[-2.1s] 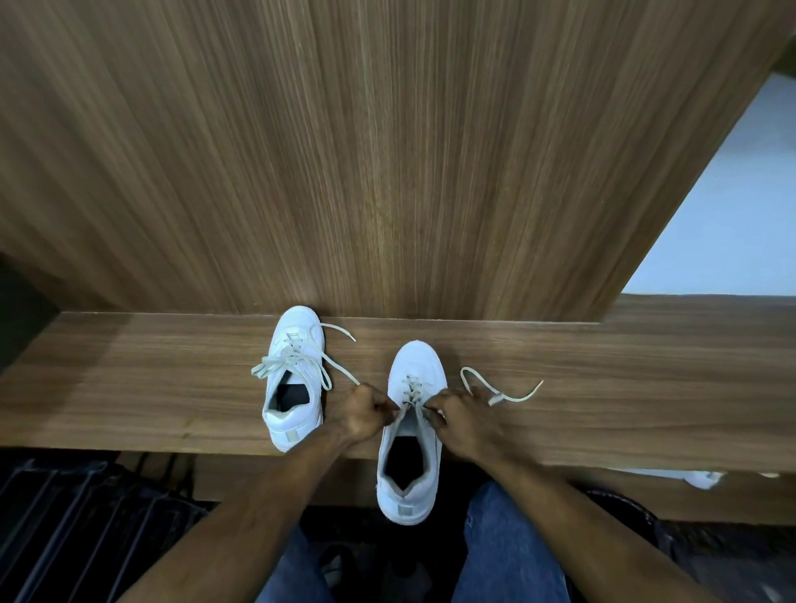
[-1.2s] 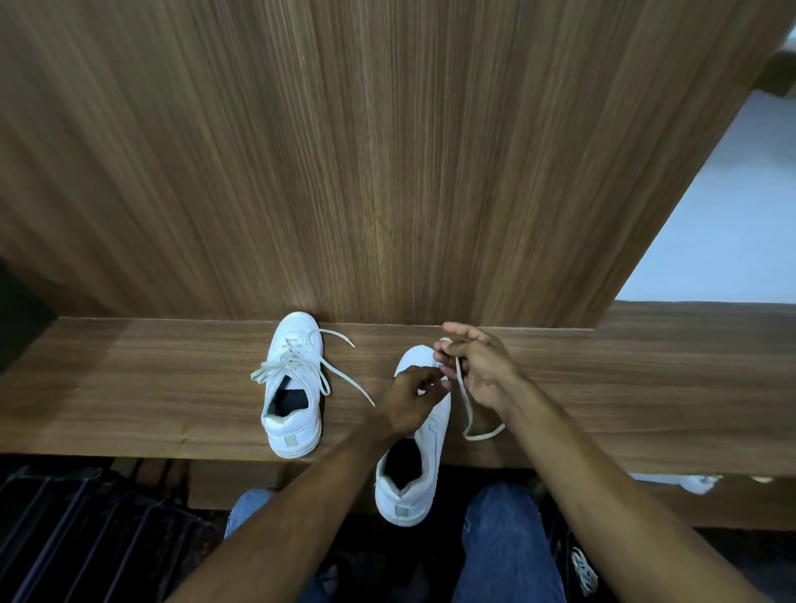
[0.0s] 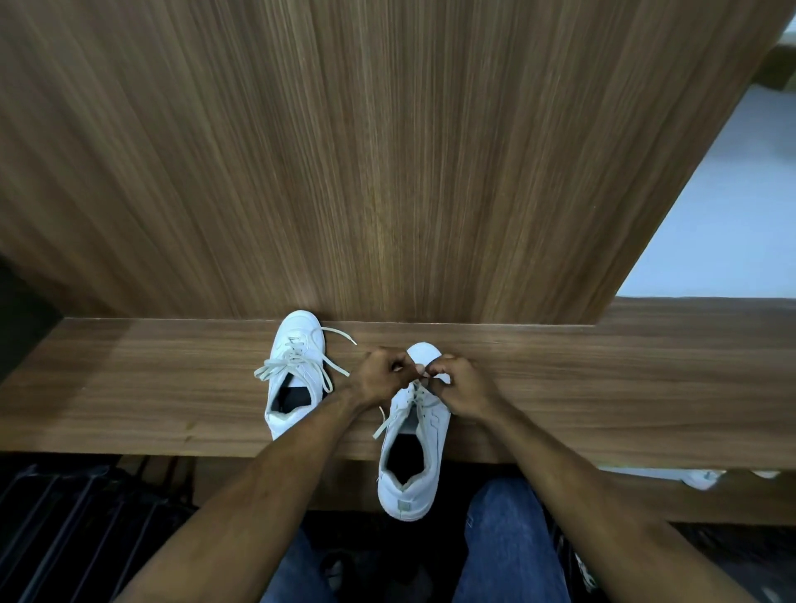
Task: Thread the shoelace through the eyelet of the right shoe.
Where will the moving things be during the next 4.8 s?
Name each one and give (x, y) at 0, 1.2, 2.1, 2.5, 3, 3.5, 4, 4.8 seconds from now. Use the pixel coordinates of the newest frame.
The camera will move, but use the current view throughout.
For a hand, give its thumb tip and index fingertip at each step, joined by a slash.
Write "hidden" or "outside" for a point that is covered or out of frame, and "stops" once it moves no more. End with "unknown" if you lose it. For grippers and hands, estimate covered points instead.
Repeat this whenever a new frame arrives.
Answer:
white shoelace: (420, 387) (413, 401) (406, 408) (388, 402) (400, 405) (390, 386) (392, 400) (418, 402)
left hand: (421, 367)/(413, 378) (397, 415)/(388, 429) (378, 406)/(389, 410) (279, 299)/(289, 293) (391, 395)/(387, 403) (323, 283)/(326, 284) (342, 376)/(319, 362) (404, 414)/(402, 419)
right hand: (424, 380)/(420, 377) (417, 403)/(410, 399) (407, 413)/(412, 401) (409, 413)/(429, 421) (411, 416)/(428, 423) (416, 410)/(430, 426) (429, 416)/(440, 419) (429, 412)/(443, 422)

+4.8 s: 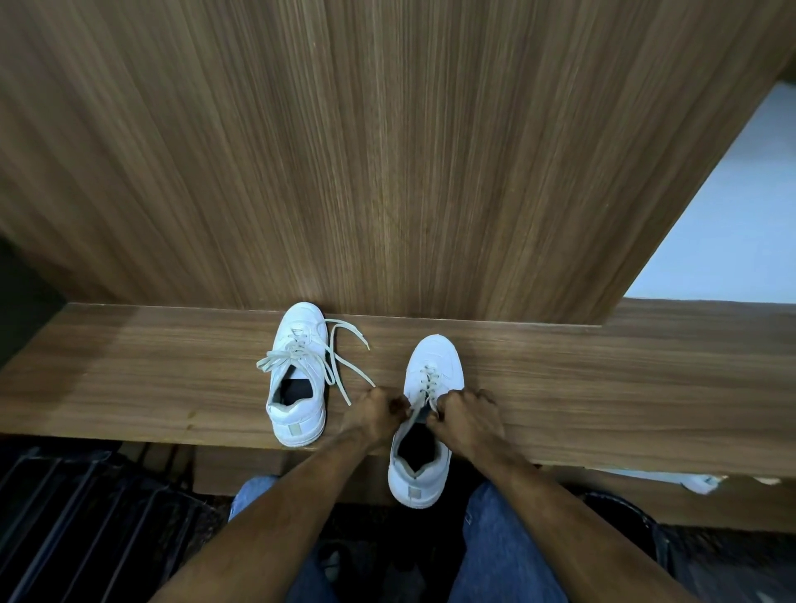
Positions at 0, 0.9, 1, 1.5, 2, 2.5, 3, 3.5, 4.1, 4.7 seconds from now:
white shoelace: (420, 398) (417, 399) (417, 398) (420, 376) (422, 373) (428, 368) (427, 371) (424, 379) (433, 380) (436, 377)
left hand: (406, 410)/(404, 415) (400, 414)/(405, 417) (403, 409)/(403, 414) (428, 324)/(417, 340) (420, 342)/(422, 337) (339, 350)/(340, 359) (303, 307)/(295, 308) (394, 344)/(397, 347) (434, 404)/(431, 402) (437, 397)/(432, 398)
right hand: (431, 408)/(445, 418) (431, 413)/(444, 419) (433, 414)/(444, 420) (412, 367)/(415, 360) (424, 364)/(422, 355) (493, 367)/(485, 369) (483, 386)/(480, 386) (424, 414)/(433, 405) (444, 405)/(441, 411) (449, 405)/(440, 405)

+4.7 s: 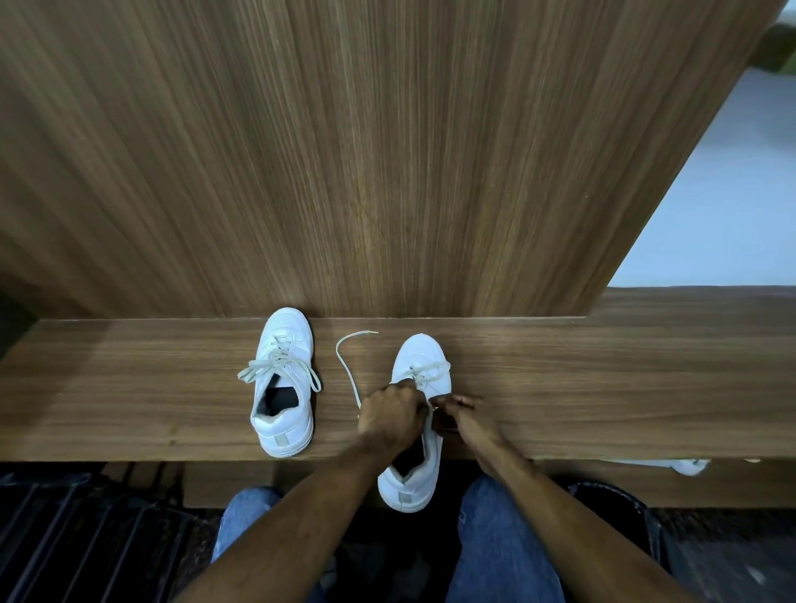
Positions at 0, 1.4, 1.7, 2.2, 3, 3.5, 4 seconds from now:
white shoelace: (423, 379) (417, 390) (413, 391) (415, 392) (414, 389) (413, 366) (417, 362)
left hand: (424, 399)/(420, 400) (402, 412)/(393, 400) (402, 413)/(393, 407) (396, 423)/(397, 415) (381, 369)/(383, 384) (425, 287)/(418, 326) (453, 285)/(433, 321)
right hand: (437, 407)/(428, 407) (483, 377)/(481, 340) (440, 394)/(430, 397) (447, 415)/(435, 383) (455, 383)/(440, 373) (427, 306)/(423, 332) (432, 328)/(434, 340)

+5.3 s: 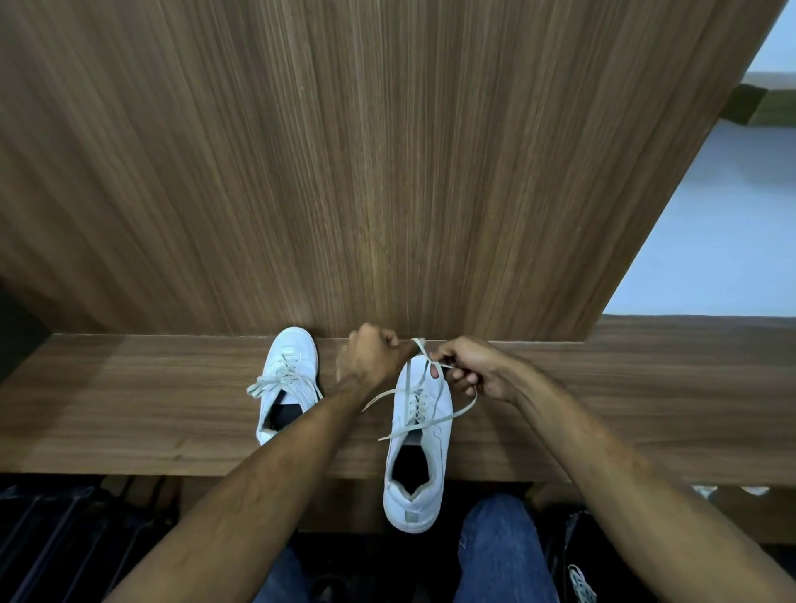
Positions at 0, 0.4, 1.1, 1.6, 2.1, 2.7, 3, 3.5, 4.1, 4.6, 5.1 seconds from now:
white shoelace: (420, 384) (422, 393) (418, 409) (417, 415) (417, 413) (415, 404) (428, 405) (423, 394) (419, 400) (420, 405) (414, 404)
left hand: (416, 338)/(402, 360) (416, 347)/(421, 355) (306, 360)/(301, 346) (398, 423)/(401, 416) (373, 393)/(377, 402) (388, 383)/(389, 371) (418, 394)/(428, 371) (420, 383)/(433, 399) (415, 386)/(430, 399) (414, 385)/(429, 397) (416, 382)/(420, 394)
right hand: (434, 356)/(435, 375) (424, 343)/(429, 359) (517, 388)/(519, 376) (435, 420)/(434, 420) (456, 409)/(455, 419) (447, 357)/(448, 366) (451, 358)/(450, 358) (431, 374)/(418, 364) (465, 392)/(460, 391) (468, 404)/(447, 402) (433, 432)/(407, 420)

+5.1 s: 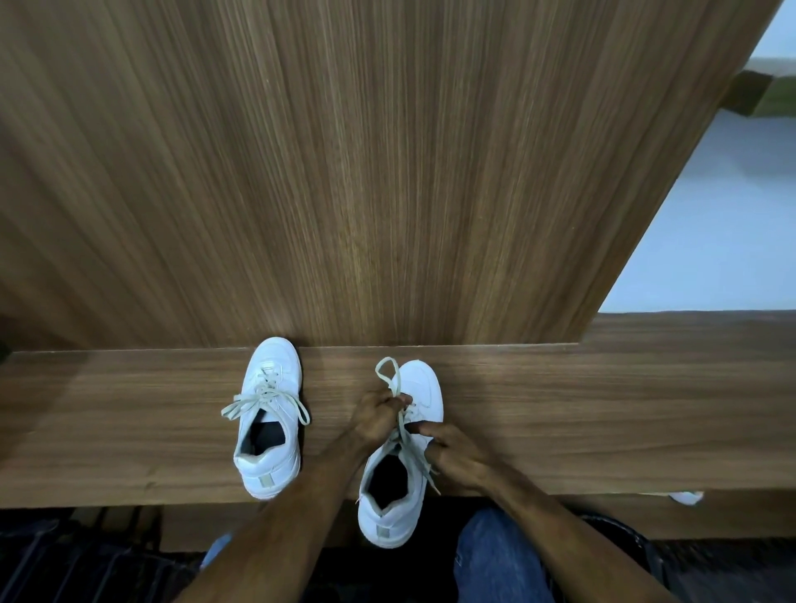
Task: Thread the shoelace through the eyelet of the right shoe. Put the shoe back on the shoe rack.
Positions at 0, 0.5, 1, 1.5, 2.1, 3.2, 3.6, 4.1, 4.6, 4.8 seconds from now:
white sneaker (right foot): (400, 453) (400, 453) (400, 453) (400, 453) (400, 453) (400, 453) (395, 450) (392, 434) (392, 414) (388, 407)
white sneaker (left foot): (269, 418) (269, 418) (269, 418) (269, 418) (269, 418) (269, 418) (262, 420) (316, 441) (323, 432) (325, 419)
white shoelace: (403, 420) (404, 422) (405, 418) (399, 418) (398, 422) (399, 419) (396, 421) (392, 413) (391, 393) (389, 390)
left hand: (405, 396)/(409, 407) (396, 433)/(392, 435) (396, 438)/(401, 428) (392, 419)/(390, 419) (397, 422)/(389, 417) (356, 432)/(351, 427) (298, 444)/(276, 431) (343, 487)/(333, 481) (346, 484)/(340, 467) (350, 474)/(345, 457)
right hand: (424, 451)/(396, 438) (406, 429)/(405, 442) (407, 427)/(405, 427) (404, 426)/(392, 426) (405, 433)/(395, 431) (442, 425)/(435, 409) (343, 487)/(366, 484) (373, 486)/(371, 481) (373, 469)/(372, 455) (372, 466)/(373, 454)

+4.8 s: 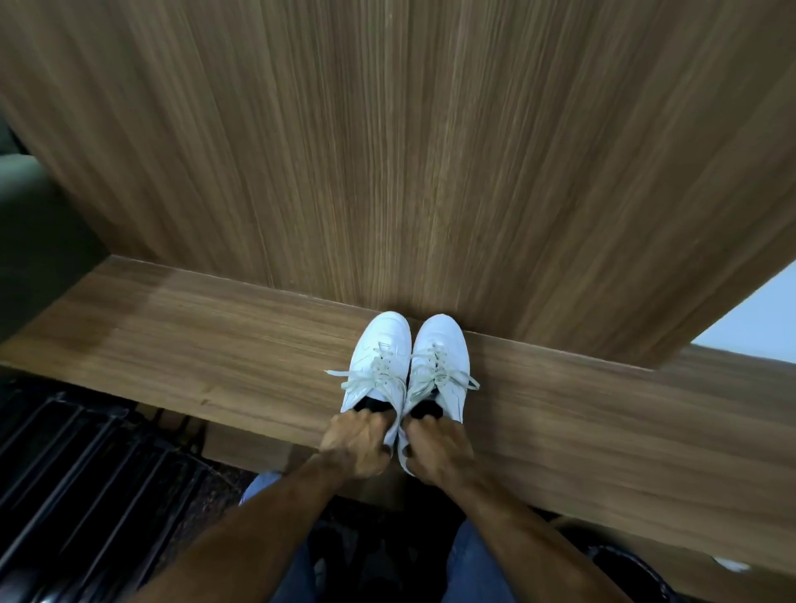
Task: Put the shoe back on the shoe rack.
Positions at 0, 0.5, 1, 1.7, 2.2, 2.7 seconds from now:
white sneaker (right foot): (437, 388) (436, 380) (393, 283) outside outside outside
white sneaker (left foot): (376, 385) (377, 370) (310, 290) outside outside outside
white shoelace: (439, 370) (437, 364) (392, 264) outside outside outside
left hand: (385, 442)/(382, 424) (386, 433)/(383, 410) (350, 366)/(341, 344) outside outside outside
right hand: (408, 440)/(410, 429) (404, 435)/(411, 424) (377, 358)/(384, 349) (10, 370)/(17, 363) (14, 462)/(21, 458) (11, 466)/(13, 460)

